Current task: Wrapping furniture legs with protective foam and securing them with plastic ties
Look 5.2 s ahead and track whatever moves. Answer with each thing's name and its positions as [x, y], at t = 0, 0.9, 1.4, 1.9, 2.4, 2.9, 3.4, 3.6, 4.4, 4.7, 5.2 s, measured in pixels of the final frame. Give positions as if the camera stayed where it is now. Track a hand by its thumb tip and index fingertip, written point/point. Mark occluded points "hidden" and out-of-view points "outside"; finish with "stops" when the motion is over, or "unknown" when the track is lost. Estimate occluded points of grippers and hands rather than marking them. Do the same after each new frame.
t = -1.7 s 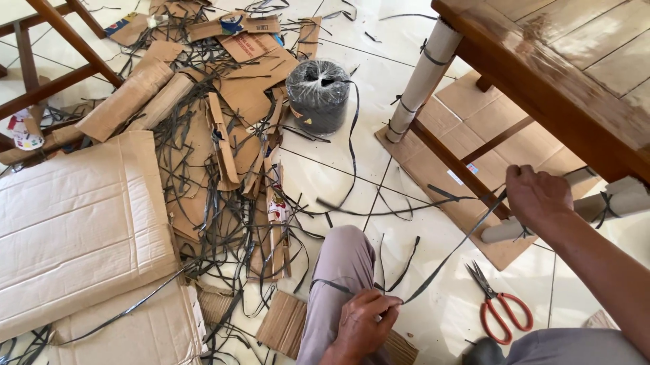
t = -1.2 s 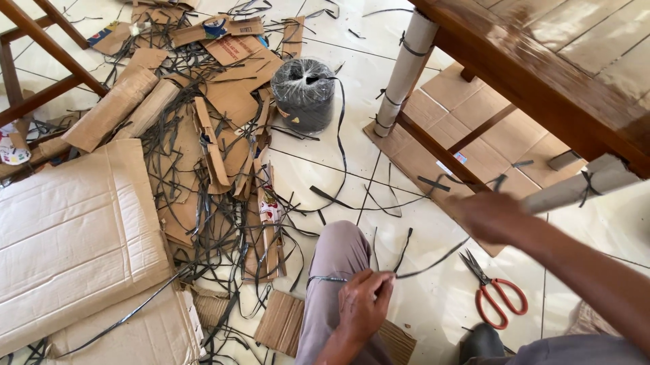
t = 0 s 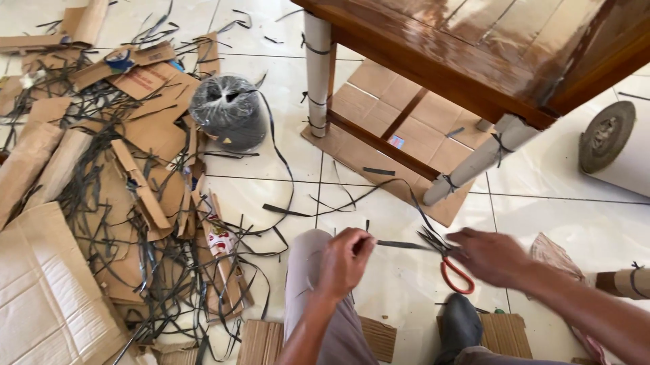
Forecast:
long black plastic tie: [401, 244] [440, 255] [423, 249] [417, 261] [438, 260] [435, 239] [471, 276] [494, 298] [472, 197] [458, 215] [427, 185]
left hand: [373, 239]/[371, 243] [428, 258]/[439, 252] [410, 248]/[414, 253] [412, 253]/[412, 255] [428, 271]/[426, 262] [445, 297]/[455, 264] [410, 276]/[409, 289] [403, 305]/[403, 311] [417, 222]/[413, 203] [426, 216]/[415, 192] [413, 195]/[399, 174]
right hand: [453, 254]/[449, 239] [446, 259]/[447, 270] [427, 261]/[434, 271] [424, 266]/[423, 277] [446, 271]/[451, 267] [430, 245]/[418, 260] [542, 259]/[528, 243] [643, 265]/outside [477, 204]/[473, 201] [449, 205]/[454, 210] [439, 194]/[431, 183]

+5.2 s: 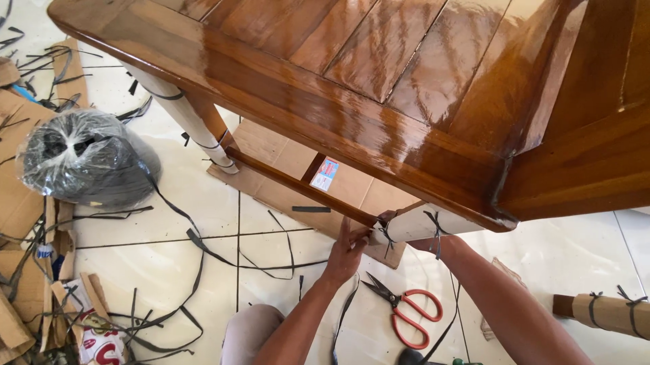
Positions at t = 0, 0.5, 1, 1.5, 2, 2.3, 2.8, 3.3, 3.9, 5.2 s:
long black plastic tie: [384, 221] [375, 224] [388, 252] [387, 264] [383, 273] [387, 274] [382, 264] [386, 259] [382, 256] [382, 247]
left hand: [368, 243]/[349, 211] [372, 224]/[367, 233] [374, 257]/[374, 258] [386, 270]/[388, 274] [380, 270]/[383, 274] [384, 274]/[387, 277] [380, 267]/[382, 259] [386, 252]/[385, 257] [381, 257]/[381, 262] [366, 245]/[366, 251]
right hand: [399, 228]/[388, 214] [405, 219]/[391, 199] [403, 245]/[406, 245] [386, 306]/[382, 298] [380, 305]/[383, 303] [396, 262]/[399, 261] [389, 264]/[387, 261] [394, 268]/[393, 270] [388, 255]/[392, 248] [407, 250]/[400, 252]

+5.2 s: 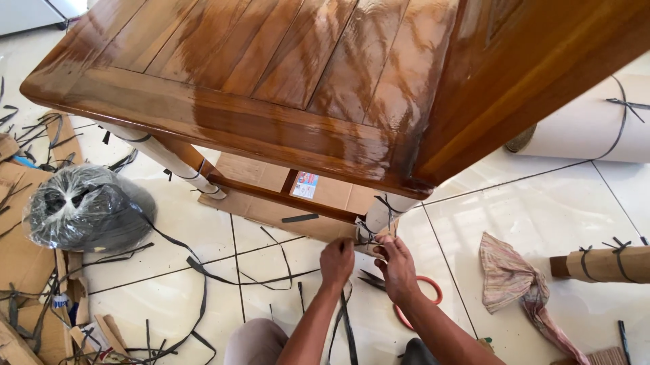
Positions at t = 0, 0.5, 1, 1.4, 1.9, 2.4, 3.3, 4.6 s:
left hand: [350, 242]/[353, 249] [355, 228]/[354, 223] [353, 225]/[354, 222] [350, 240]/[356, 249] [364, 253]/[370, 250] [360, 263]/[363, 252] [346, 238]/[356, 238] [360, 249]/[363, 245]
right hand: [385, 239]/[379, 243] [381, 239]/[379, 250] [380, 241]/[375, 254] [371, 249]/[371, 248] [370, 256]/[366, 255] [365, 254]/[370, 251] [365, 246]/[362, 242] [369, 250]/[364, 240]

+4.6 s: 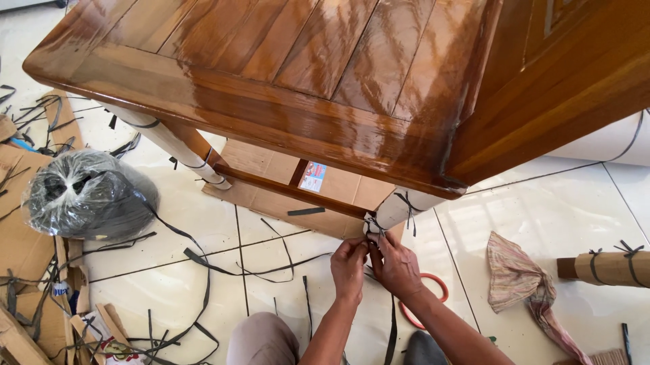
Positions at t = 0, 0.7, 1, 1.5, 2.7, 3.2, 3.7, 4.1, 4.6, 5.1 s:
red-handled scissors: [418, 294] [418, 294] [418, 294] [418, 294] [418, 294] [405, 290] [405, 291] [404, 281] [402, 277] [390, 267]
long black plastic tie: [370, 240] [371, 240] [368, 237] [370, 238] [371, 250] [353, 291] stops
left hand: [365, 246]/[368, 242] [363, 243]/[363, 243] [361, 238]/[363, 238] [357, 228]/[360, 230] [363, 237]/[363, 237] [364, 247]/[365, 248] stops
right hand: [374, 247]/[370, 238] [374, 249]/[371, 239] [374, 247]/[377, 245] [380, 256]/[385, 258] [376, 278]/[379, 278] [411, 286]/[411, 270] [422, 311]/[414, 279] [411, 296]/[407, 276] [398, 286]/[395, 269] [384, 271]/[382, 259]

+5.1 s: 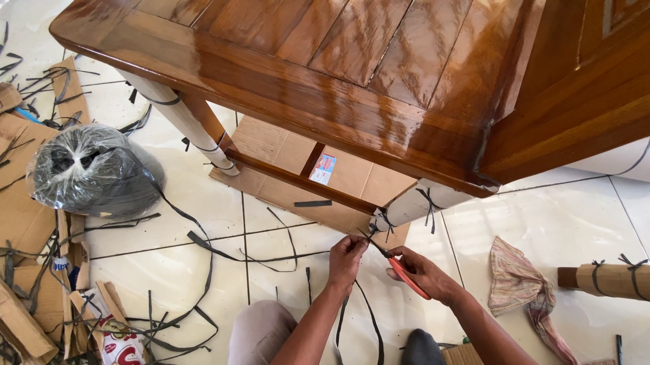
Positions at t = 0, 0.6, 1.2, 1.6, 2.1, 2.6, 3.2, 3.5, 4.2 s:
red-handled scissors: [396, 266] [396, 265] [402, 267] [413, 265] [426, 277] stops
glossy wooden chair with wrapped legs: [337, 88] [337, 88] [337, 88] [337, 88] [337, 88] [337, 88] [337, 88] [337, 88] [365, 85]
long black plastic tie: [360, 289] [359, 289] [355, 287] [359, 291] [356, 294] [361, 280] [396, 241] [365, 250] [394, 242]
flat cardboard sheet with blue sticker: [321, 174] [321, 174] [321, 174] [321, 174] [321, 174] [321, 174] [321, 174] [321, 174] [346, 177]
left hand: [365, 244]/[369, 244] [365, 246]/[368, 247] [353, 244]/[356, 245] [355, 248]/[356, 250] [338, 245]/[339, 246] [325, 244]/[326, 244] [327, 248]/[323, 232] [323, 205]/[309, 176] [347, 207]/[323, 193]
right hand: [389, 269]/[387, 258] [388, 270]/[383, 267] [403, 280]/[402, 259] [399, 273]/[400, 256] [374, 291]/[369, 276] [396, 278]/[393, 288] [453, 231]/[454, 216] [392, 209]/[441, 186] [438, 191]/[454, 184]

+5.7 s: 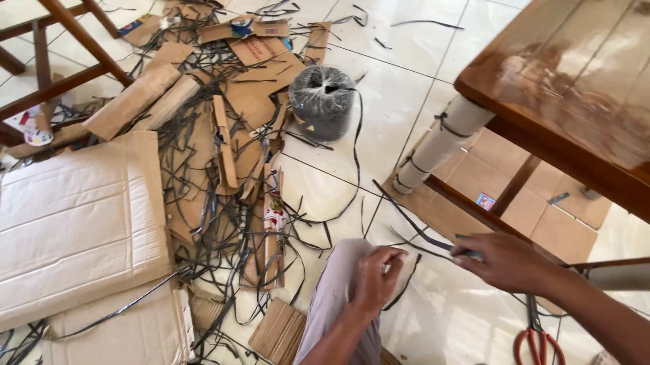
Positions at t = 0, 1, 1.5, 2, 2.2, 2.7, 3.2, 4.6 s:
long black plastic tie: [437, 243] [397, 237] [375, 219] [397, 272] [408, 274] [433, 253] [495, 263] [493, 221]
folded cardboard strip with red and white print: [273, 221] [277, 228] [335, 207] [364, 197] [390, 204] [453, 219] [456, 236] [481, 215]
short knotted black tie loop: [276, 223] [270, 232] [318, 246] stops
left hand: [402, 260]/[404, 255] [276, 270]/[259, 249] [326, 270]/[330, 244] [259, 255]/[261, 256] [304, 245]/[293, 240] [425, 237]/[423, 215] [436, 232]/[451, 222] [465, 211]/[482, 198]
right hand: [458, 260]/[458, 261] [384, 274]/[387, 275] [333, 234]/[342, 219] [362, 239]/[359, 215] [379, 250]/[373, 236] [440, 286]/[441, 273] [514, 270]/[523, 246] [541, 240]/[532, 225]

